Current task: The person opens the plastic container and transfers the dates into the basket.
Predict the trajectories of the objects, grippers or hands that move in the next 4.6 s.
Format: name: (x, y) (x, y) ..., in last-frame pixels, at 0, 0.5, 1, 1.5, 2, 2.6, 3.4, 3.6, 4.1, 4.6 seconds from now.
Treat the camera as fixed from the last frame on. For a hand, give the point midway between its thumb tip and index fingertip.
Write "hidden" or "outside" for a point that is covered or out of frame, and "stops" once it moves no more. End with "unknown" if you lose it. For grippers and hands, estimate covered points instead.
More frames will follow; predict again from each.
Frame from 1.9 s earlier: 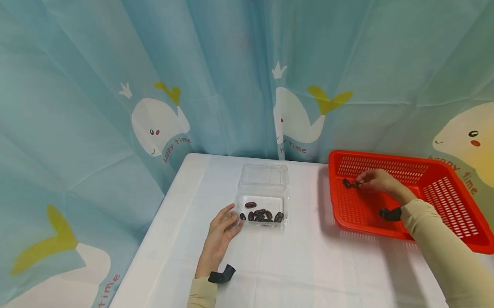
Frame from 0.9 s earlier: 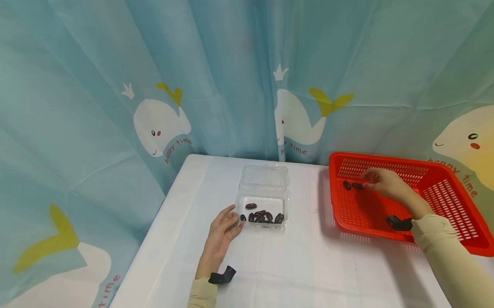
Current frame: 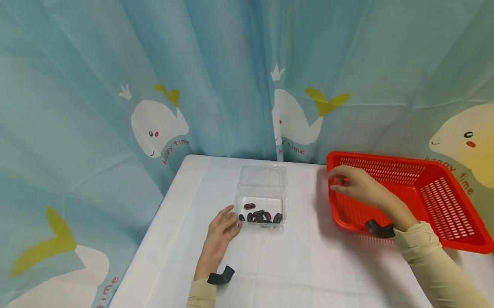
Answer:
dark red date: (259, 213) (259, 213) (259, 213) (259, 213) (259, 213) (258, 211) (257, 212) (257, 212) (258, 210) (265, 201)
right hand: (330, 185) (299, 199) (277, 206) (264, 211) (257, 211) (254, 212) (259, 212) (259, 212) (260, 211) (267, 202)

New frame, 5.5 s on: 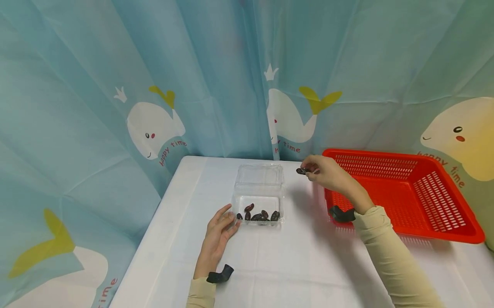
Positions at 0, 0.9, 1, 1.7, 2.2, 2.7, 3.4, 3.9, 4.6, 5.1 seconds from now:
dark red date: (302, 171) (340, 171) (343, 172) (359, 180) (365, 185) stops
right hand: (305, 173) (344, 173) (346, 175) (364, 183) (369, 188) (370, 188) (364, 185) (344, 182) (311, 179) (282, 185)

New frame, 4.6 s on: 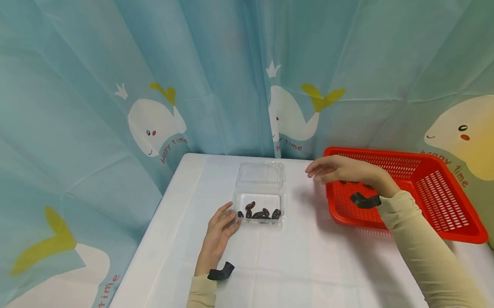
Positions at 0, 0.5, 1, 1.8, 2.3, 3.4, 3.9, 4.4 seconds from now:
dark red date: (266, 212) (266, 212) (266, 212) (266, 212) (266, 214) (266, 214) (267, 211) (276, 200)
right hand: (313, 178) (284, 184) (268, 193) (257, 211) (260, 215) (261, 214) (263, 210) (271, 198)

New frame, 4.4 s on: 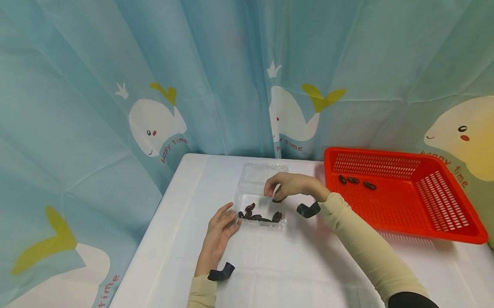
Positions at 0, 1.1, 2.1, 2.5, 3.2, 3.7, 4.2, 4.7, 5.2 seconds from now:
dark red date: (276, 200) (329, 177) (348, 186) (349, 191) (352, 195) stops
right hand: (271, 198) (326, 172) (344, 182) (346, 189) (347, 190) (344, 181) (326, 181) (296, 193) (275, 208)

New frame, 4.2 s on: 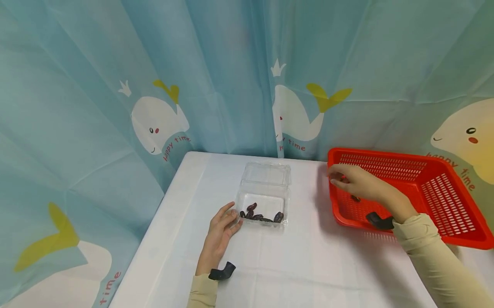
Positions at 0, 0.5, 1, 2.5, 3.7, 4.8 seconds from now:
dark red date: (279, 217) (279, 217) (279, 217) (277, 219) (277, 217) (267, 195)
right hand: (329, 182) (299, 194) (277, 208) (273, 218) (279, 220) (269, 196)

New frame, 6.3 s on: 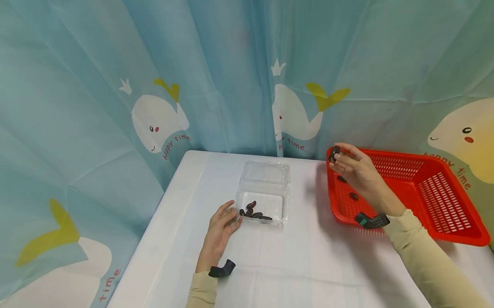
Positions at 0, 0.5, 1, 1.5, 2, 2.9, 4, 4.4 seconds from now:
dark red date: (334, 154) (368, 157) (377, 172) (383, 181) (384, 185) stops
right hand: (337, 151) (370, 154) (381, 169) (387, 177) (383, 182) (389, 182) (343, 174) (323, 177)

